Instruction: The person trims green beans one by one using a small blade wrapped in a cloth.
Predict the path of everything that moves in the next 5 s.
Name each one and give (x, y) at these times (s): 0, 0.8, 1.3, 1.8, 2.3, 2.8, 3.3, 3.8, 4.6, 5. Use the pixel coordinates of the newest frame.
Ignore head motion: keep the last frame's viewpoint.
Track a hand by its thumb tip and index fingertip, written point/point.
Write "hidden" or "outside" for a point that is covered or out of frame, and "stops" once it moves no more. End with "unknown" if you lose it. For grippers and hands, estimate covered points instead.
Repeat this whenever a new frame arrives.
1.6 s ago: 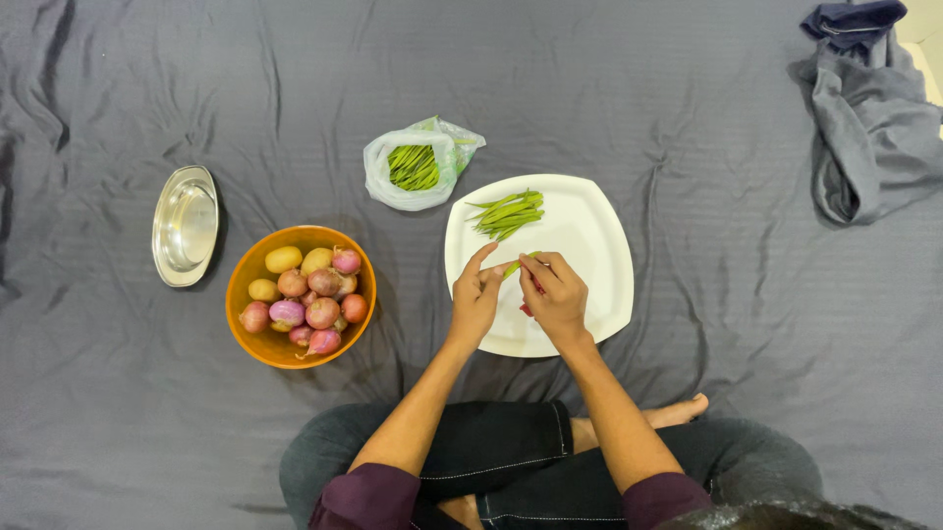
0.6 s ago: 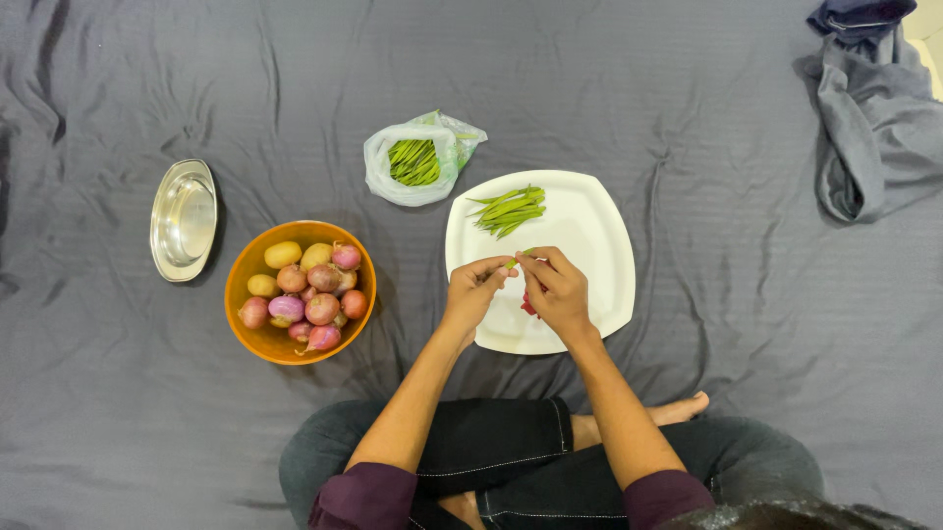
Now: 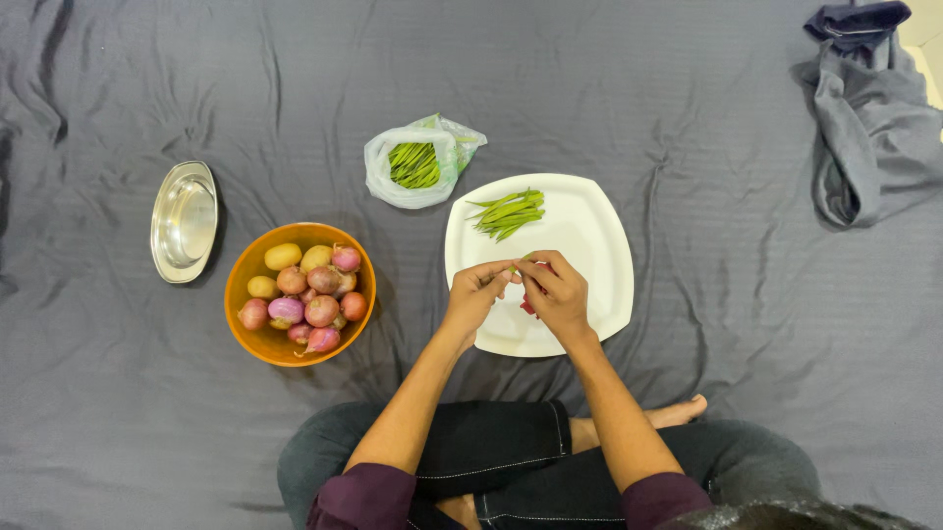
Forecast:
green bean: (517, 265) (516, 261) (521, 256) (524, 249) (523, 249) (522, 250) (513, 259) (507, 262) (489, 267) (482, 266)
left hand: (510, 275)/(518, 264) (504, 272)/(514, 262) (502, 271)/(514, 263) (499, 268)/(515, 266) (498, 267)/(516, 265) (507, 270)/(511, 263) (509, 270)/(510, 271) (503, 267)/(506, 266) (502, 264)/(510, 257) (495, 263)/(502, 256)

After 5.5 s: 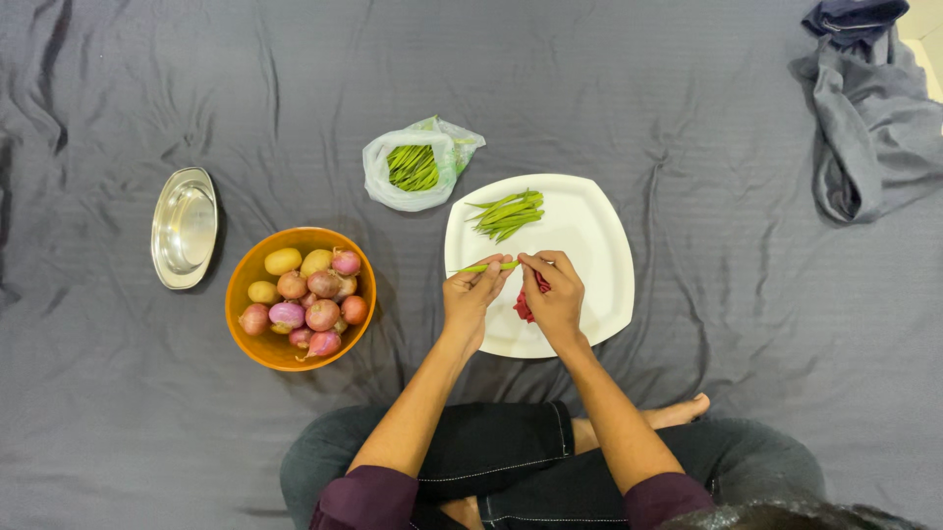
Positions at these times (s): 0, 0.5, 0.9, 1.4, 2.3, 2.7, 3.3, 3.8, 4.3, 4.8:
red cloth: (523, 303) (521, 306) (520, 309) (533, 315) (533, 323) (549, 338) (547, 340) (560, 326) (517, 318) (515, 324)
green bean: (486, 268) (482, 269) (483, 271) (480, 270) (498, 231) hidden hidden hidden hidden hidden
green bean: hidden hidden hidden hidden hidden hidden hidden (459, 222) (497, 284) (505, 281)
left hand: (495, 265)/(503, 258) (492, 266)/(499, 259) (491, 268)/(497, 261) (468, 267)/(486, 266) (479, 233)/(483, 241) (438, 197)/(438, 192) (431, 202)/(428, 201) (443, 234)/(443, 235) (491, 284)/(491, 279) (493, 286)/(492, 289)
right hand: (524, 263)/(522, 252) (519, 268)/(518, 256) (518, 270)/(516, 259) (525, 276)/(524, 270) (529, 284)/(527, 278) (547, 299)/(545, 292) (545, 300)/(543, 290) (559, 288)/(560, 278) (510, 285)/(507, 276) (506, 290)/(503, 284)

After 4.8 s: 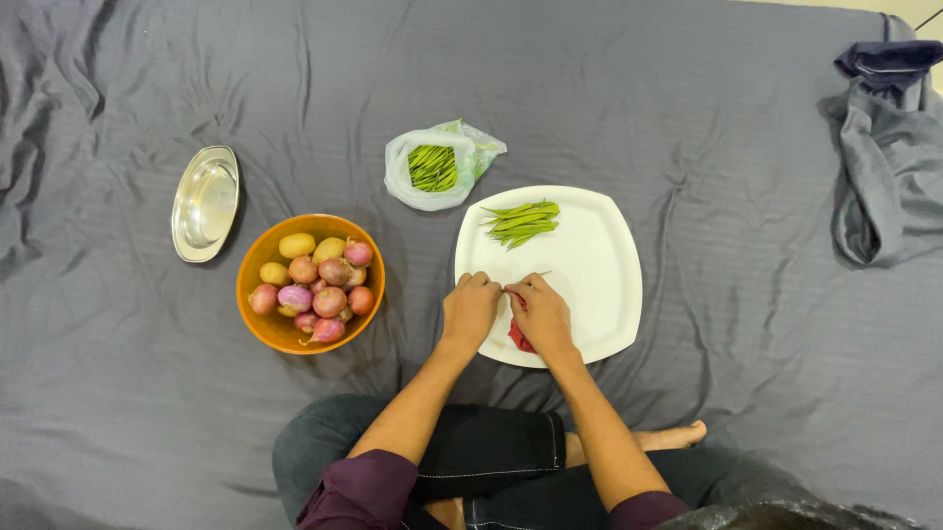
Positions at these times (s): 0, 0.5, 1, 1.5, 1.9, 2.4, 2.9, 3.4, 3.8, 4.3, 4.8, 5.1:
red cloth: (517, 330) (524, 308) (524, 309) (518, 314) stops
right hand: (510, 295)/(508, 290) (523, 270)/(519, 266) (521, 271)/(517, 266) (513, 276)/(510, 271) (508, 292)/(502, 284) (506, 291)/(503, 285) (515, 283)/(511, 279) (518, 278)/(516, 274) (508, 289)/(505, 285) (508, 287)/(505, 283) (518, 280)/(515, 276) (510, 288)/(506, 283)

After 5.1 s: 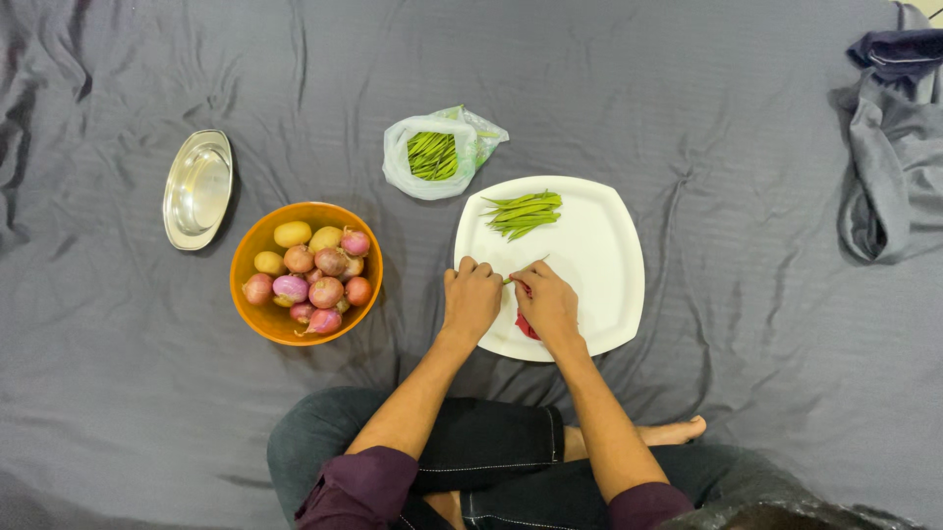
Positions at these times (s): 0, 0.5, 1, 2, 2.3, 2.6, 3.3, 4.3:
red cloth: (523, 317) (529, 314) (538, 312) (541, 301) (518, 311) (516, 310) (518, 310) (528, 303)
green bean: (511, 277) (513, 276) (516, 276) (518, 262) (520, 256) (524, 253) (531, 257) (523, 255)
left hand: (496, 285)/(496, 288) (496, 284)/(495, 288) (492, 284)/(494, 284) (499, 274)/(502, 269) (497, 259)/(508, 267) (500, 261)/(511, 267) (504, 262)/(517, 267) (509, 266)/(517, 264)
right hand: (517, 284)/(513, 278) (525, 277)/(522, 273) (534, 273)/(535, 267) (539, 262)/(538, 254) (512, 274)/(511, 265) (511, 279)/(507, 267) (514, 276)/(511, 267) (530, 266)/(527, 255)

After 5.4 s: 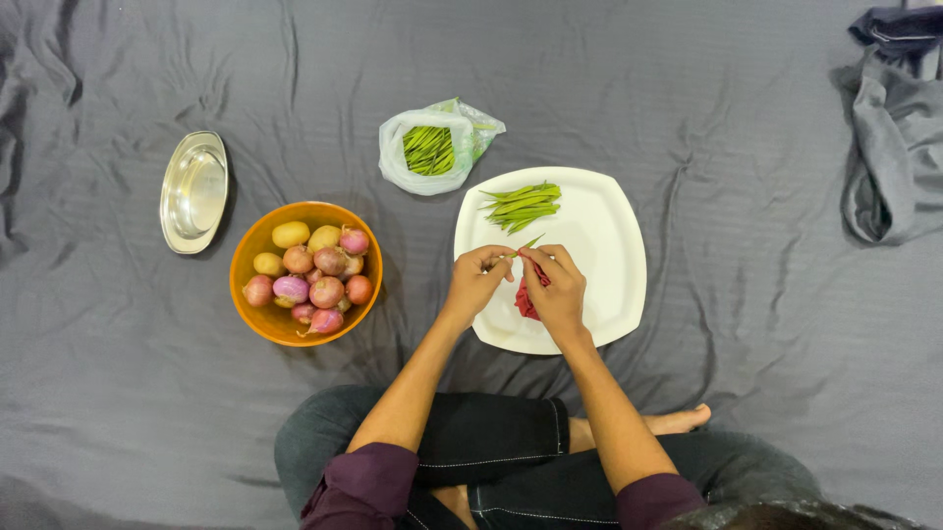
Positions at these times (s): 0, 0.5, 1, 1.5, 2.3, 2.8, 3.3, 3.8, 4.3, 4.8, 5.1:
green bean: (516, 252) (501, 255) (503, 256) (499, 258) (497, 257) (492, 260) (495, 259) stops

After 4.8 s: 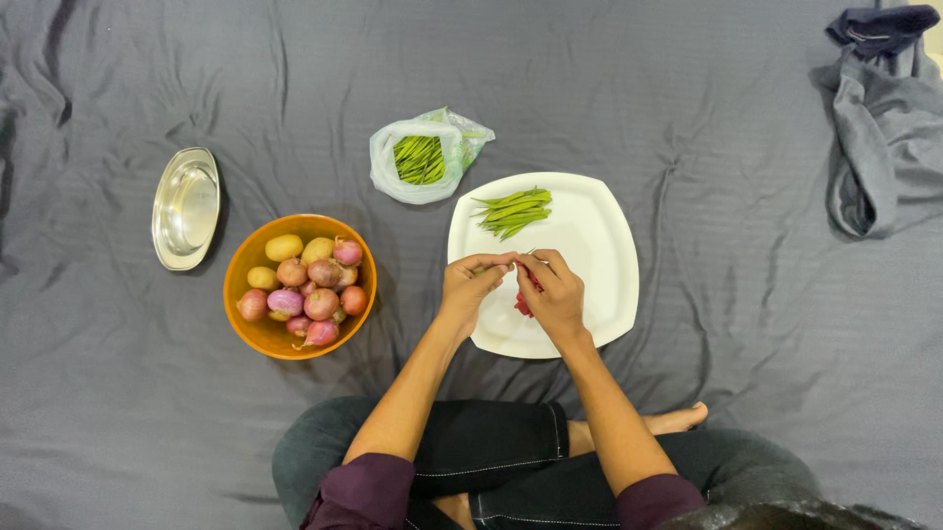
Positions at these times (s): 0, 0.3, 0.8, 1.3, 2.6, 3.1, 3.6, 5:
green bean: (498, 266) (493, 267) (501, 269) (521, 263) (527, 249) (524, 252) (513, 261) (504, 261)
right hand: (520, 264)/(522, 257) (518, 268)/(519, 260) (528, 262)/(529, 253) (546, 254)/(550, 248) (516, 271)/(512, 261) (518, 267)/(516, 256) stops

